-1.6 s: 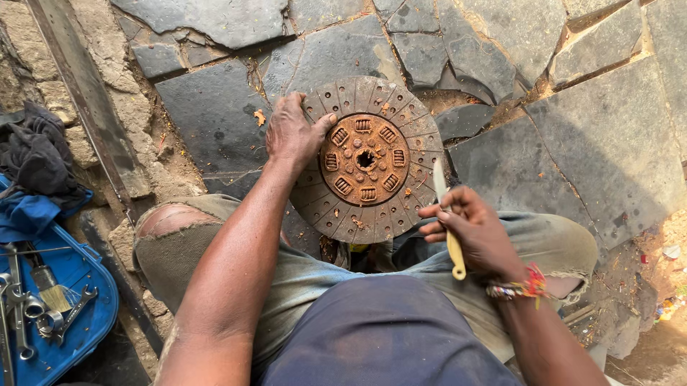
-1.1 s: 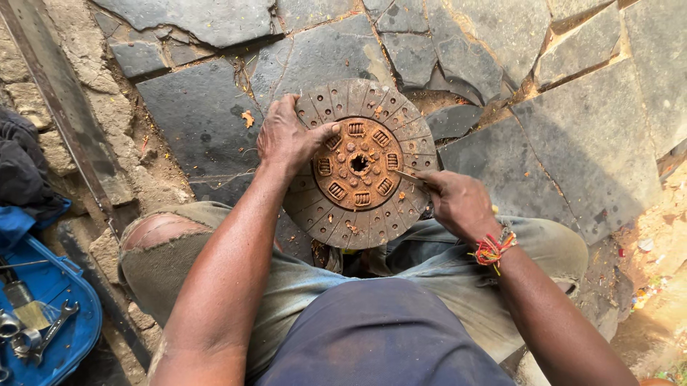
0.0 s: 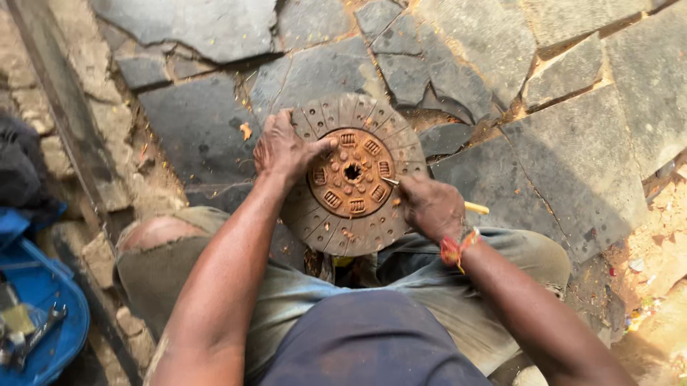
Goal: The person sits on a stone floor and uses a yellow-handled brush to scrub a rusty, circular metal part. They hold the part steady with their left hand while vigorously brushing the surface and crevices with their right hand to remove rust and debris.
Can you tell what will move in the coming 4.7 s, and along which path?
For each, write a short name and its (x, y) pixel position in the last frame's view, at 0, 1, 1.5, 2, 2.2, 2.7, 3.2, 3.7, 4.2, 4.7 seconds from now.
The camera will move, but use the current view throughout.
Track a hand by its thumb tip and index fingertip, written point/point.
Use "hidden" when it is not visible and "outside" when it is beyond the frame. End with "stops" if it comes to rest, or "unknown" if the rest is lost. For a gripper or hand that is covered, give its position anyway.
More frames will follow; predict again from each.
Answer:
yellow-handled knife: (435, 195) (442, 202) (434, 220) (435, 223) (442, 216) (435, 212) (436, 182) (442, 184) (410, 199) (303, 114)
rusty round clutch disc: (352, 173) (354, 173) (355, 170) (359, 168) (356, 168) (360, 165) (356, 165) (360, 167) (379, 165) (379, 165)
left hand: (335, 145)/(293, 119) (337, 146)/(292, 115) (335, 143)/(289, 111) (337, 140)/(287, 108) (334, 140)/(287, 114) (335, 137)/(286, 113) (324, 132)/(284, 115) (324, 135)/(285, 117) (346, 141)/(336, 101) (335, 114)/(334, 119)
right hand: (402, 195)/(401, 188) (398, 196)/(413, 199) (392, 208)/(406, 215) (393, 207)/(403, 211) (405, 191)/(419, 205) (398, 192)/(407, 204) (406, 172)/(402, 170) (406, 179)/(406, 178) (401, 190)/(395, 163) (450, 110)/(432, 106)

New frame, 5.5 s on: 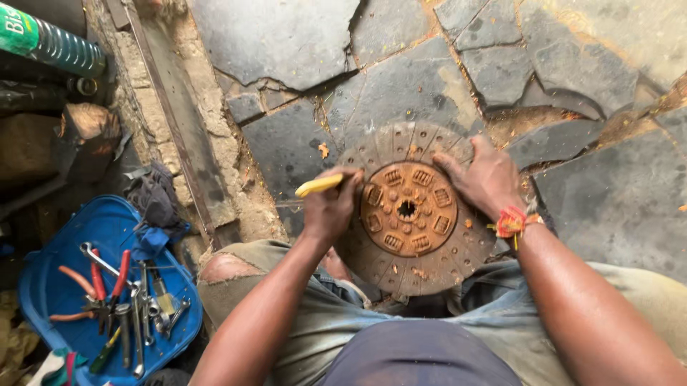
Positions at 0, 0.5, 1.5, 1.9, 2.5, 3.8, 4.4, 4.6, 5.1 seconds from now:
yellow-handled knife: (328, 183) (385, 252) (362, 246) (345, 252) (352, 231) (450, 178) (428, 194) (417, 210) (453, 180)
left hand: (360, 175)/(361, 171) (389, 242)/(398, 237) (377, 235)/(385, 226) (362, 250)/(367, 239) (360, 211)/(361, 211) (388, 145)/(371, 148) (371, 152)/(360, 152) (370, 150)/(358, 149) (370, 158)/(355, 157)
right hand: (437, 153)/(473, 141) (439, 152)/(476, 140) (434, 153)/(473, 134) (441, 155)/(479, 137) (442, 154)/(480, 134) (421, 189)/(421, 178) (405, 188)/(408, 193) (400, 205)/(397, 197) (427, 184)/(428, 183)

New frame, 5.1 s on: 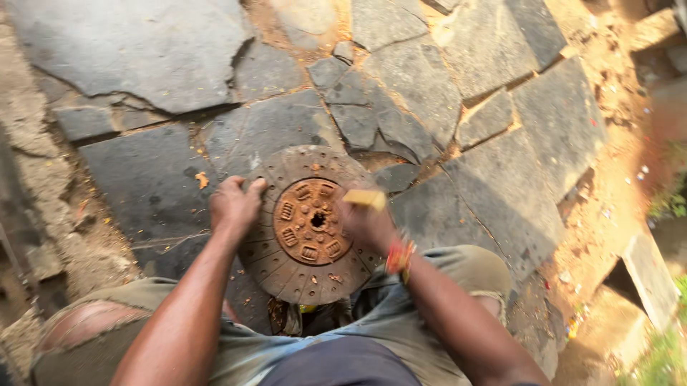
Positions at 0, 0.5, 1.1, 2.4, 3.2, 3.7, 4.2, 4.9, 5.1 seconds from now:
yellow-handled knife: (352, 197) (335, 211) (354, 203) (348, 204) (332, 236) (341, 210) (335, 209) (329, 235) (329, 230)
rusty round clutch disc: (318, 220) (325, 206) (329, 210) (328, 210) (327, 218) (324, 214) (323, 217) (326, 211) (321, 216)
left hand: (262, 182)/(241, 182) (258, 198)/(249, 209) (266, 190)/(242, 193) (267, 193)/(247, 197) (271, 186)/(249, 185) (270, 184)/(254, 182) (269, 182)/(254, 180) (256, 206)/(242, 207) (256, 182)/(247, 181)
right hand: (331, 201)/(331, 201) (330, 199)/(329, 196) (335, 198)/(332, 191) (328, 198)/(323, 190) (311, 232)/(305, 225) (327, 217)/(316, 211) (316, 210)/(305, 202) (325, 231)/(310, 221) (327, 215)/(314, 211)

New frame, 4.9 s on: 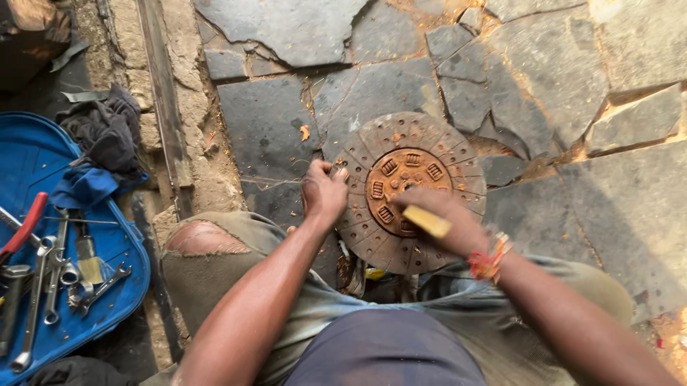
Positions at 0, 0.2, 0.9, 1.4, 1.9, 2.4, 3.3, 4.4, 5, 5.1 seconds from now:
yellow-handled knife: (413, 216) (413, 210) (428, 182) (421, 193) (415, 200) (436, 182) (417, 213) (425, 191) (419, 196) (425, 184)
left hand: (343, 171)/(330, 169) (350, 147)/(341, 144) (347, 140)/(344, 136) (349, 141)/(345, 139) (349, 138)/(346, 135) (352, 139)/(346, 138) (354, 159)/(329, 152) (353, 147)/(345, 138) (353, 146)/(344, 136) (352, 144)/(343, 133)
right hand: (410, 210)/(398, 196) (416, 195)/(403, 188) (407, 191)/(397, 182) (406, 183)/(399, 174) (398, 196)/(392, 186) (409, 192)/(404, 183) (398, 205)/(391, 195) (405, 181)/(400, 172) (401, 183)/(395, 175) (408, 196)/(395, 181)

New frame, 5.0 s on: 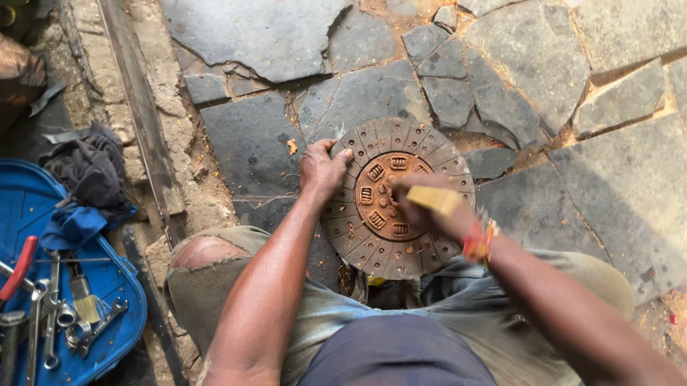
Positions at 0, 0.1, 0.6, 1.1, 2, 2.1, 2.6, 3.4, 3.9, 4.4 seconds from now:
yellow-handled knife: (419, 195) (424, 183) (423, 205) (407, 213) (428, 195) (423, 185) (414, 219) (416, 181) (422, 200) (454, 154)
right hand: (401, 184)/(393, 177) (408, 196)/(394, 183) (406, 191)/(402, 185) (398, 205)/(392, 196) (411, 213)/(401, 200) (407, 196)/(404, 188) (405, 214)/(391, 201) (404, 203)/(396, 192) (400, 201)/(392, 192) (413, 167)/(411, 168)

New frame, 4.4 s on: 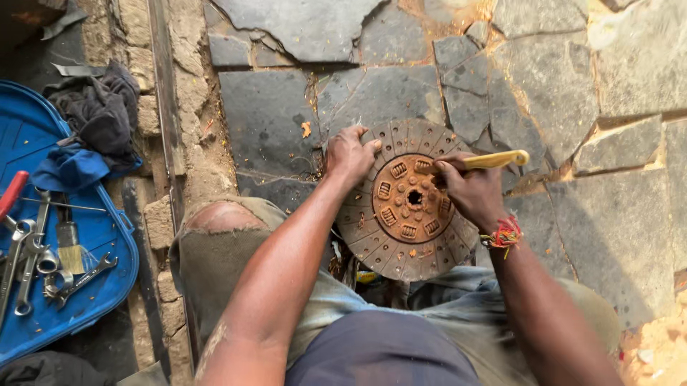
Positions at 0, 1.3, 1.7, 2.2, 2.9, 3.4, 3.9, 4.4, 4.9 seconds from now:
yellow-handled knife: (472, 163) (438, 189) (448, 186) (443, 179) (422, 209) (380, 199) (340, 188) (357, 165) (356, 164)
rusty round clutch disc: (414, 197) (413, 192) (412, 194) (410, 194) (411, 192) (432, 204) (400, 196) (407, 203) (402, 207)
left hand: (377, 144)/(366, 133) (378, 140)/(367, 129) (375, 144)/(365, 133) (373, 143)/(362, 132) (375, 134)/(360, 120) (390, 170)/(398, 175) (366, 195)/(368, 189) (381, 177)/(370, 175) (375, 175)/(366, 174)
right hand: (431, 169)/(427, 170) (414, 181)/(411, 178) (424, 178)/(424, 173) (413, 178)/(413, 179) (402, 199)/(404, 196) (429, 196)/(423, 169) (442, 167)/(465, 152) (442, 173)/(467, 157) (435, 177)/(460, 161)

